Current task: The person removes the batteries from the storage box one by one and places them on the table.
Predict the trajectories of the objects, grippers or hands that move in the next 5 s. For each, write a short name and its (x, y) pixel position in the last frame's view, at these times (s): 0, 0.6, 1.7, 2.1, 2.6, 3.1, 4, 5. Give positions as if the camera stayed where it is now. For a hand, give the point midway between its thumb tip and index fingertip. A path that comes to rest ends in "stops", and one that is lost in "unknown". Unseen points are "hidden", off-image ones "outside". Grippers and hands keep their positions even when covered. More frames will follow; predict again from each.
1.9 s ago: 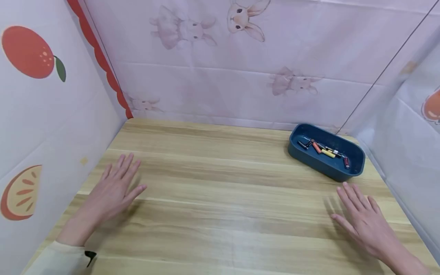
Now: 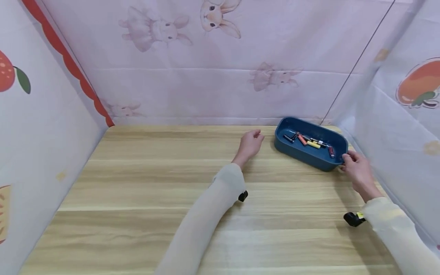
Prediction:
dark blue storage box: (311, 144) (305, 145) (285, 151) (275, 152) (260, 155) (249, 159) (237, 170) (231, 183)
left hand: (259, 132) (263, 133) (249, 138) (240, 140) (224, 145) (212, 154) (197, 168) (190, 185)
right hand: (341, 151) (335, 153) (316, 156) (306, 156) (292, 156) (282, 158) (271, 168) (268, 180)

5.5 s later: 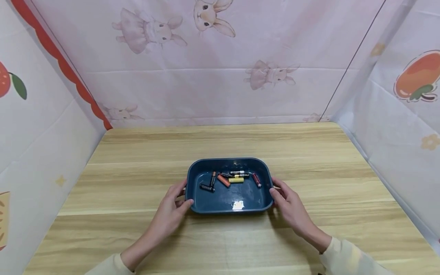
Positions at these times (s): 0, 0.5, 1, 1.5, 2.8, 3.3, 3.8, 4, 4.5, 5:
black battery: (207, 188) (207, 188) (207, 188) (207, 188) hidden (215, 188) (214, 190) (215, 186) (208, 163) (184, 130)
left hand: (187, 188) (187, 188) (187, 188) (190, 181) (213, 184) (211, 188) (212, 187) (215, 184) (210, 162) (184, 132)

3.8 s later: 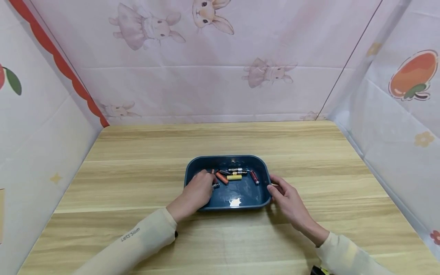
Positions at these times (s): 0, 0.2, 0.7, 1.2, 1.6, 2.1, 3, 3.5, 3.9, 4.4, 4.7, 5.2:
black battery: (214, 186) (216, 182) (210, 158) (185, 126) (165, 124) (157, 134) (154, 142) (157, 144) stops
left hand: (211, 184) (213, 182) (208, 160) (183, 129) (164, 126) (156, 136) (152, 147) (155, 145) (156, 146) (153, 137) (158, 131) (185, 133)

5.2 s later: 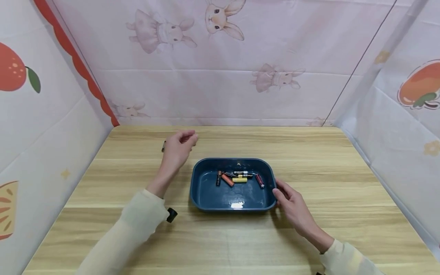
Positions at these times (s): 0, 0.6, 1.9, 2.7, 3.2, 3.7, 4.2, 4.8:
black battery with copper top: (219, 179) (219, 179) (219, 174) (201, 142) (173, 128) (156, 134) (155, 140) (157, 143)
left hand: (194, 134) (219, 163) (214, 178) (200, 144) (171, 130) (155, 136) (154, 143) (156, 145)

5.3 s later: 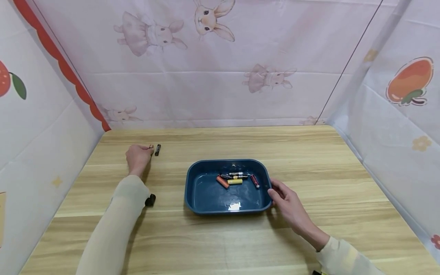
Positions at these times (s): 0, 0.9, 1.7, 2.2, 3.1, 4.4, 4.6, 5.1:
orange battery: (223, 182) (223, 182) (223, 182) (223, 182) (224, 182) (223, 186) (224, 180) (219, 149)
left hand: (149, 149) (147, 146) (175, 139) (210, 163) (219, 181) (221, 190) (223, 184) (215, 153)

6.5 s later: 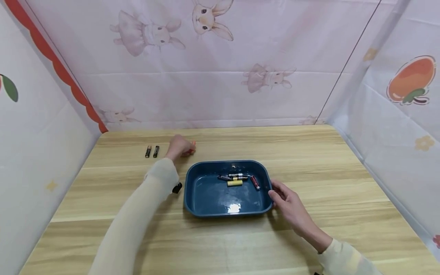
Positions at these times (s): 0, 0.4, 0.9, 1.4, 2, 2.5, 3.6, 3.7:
left hand: (190, 149) (191, 152) (191, 151) (191, 150) (190, 138) (225, 162) (232, 184) (232, 184)

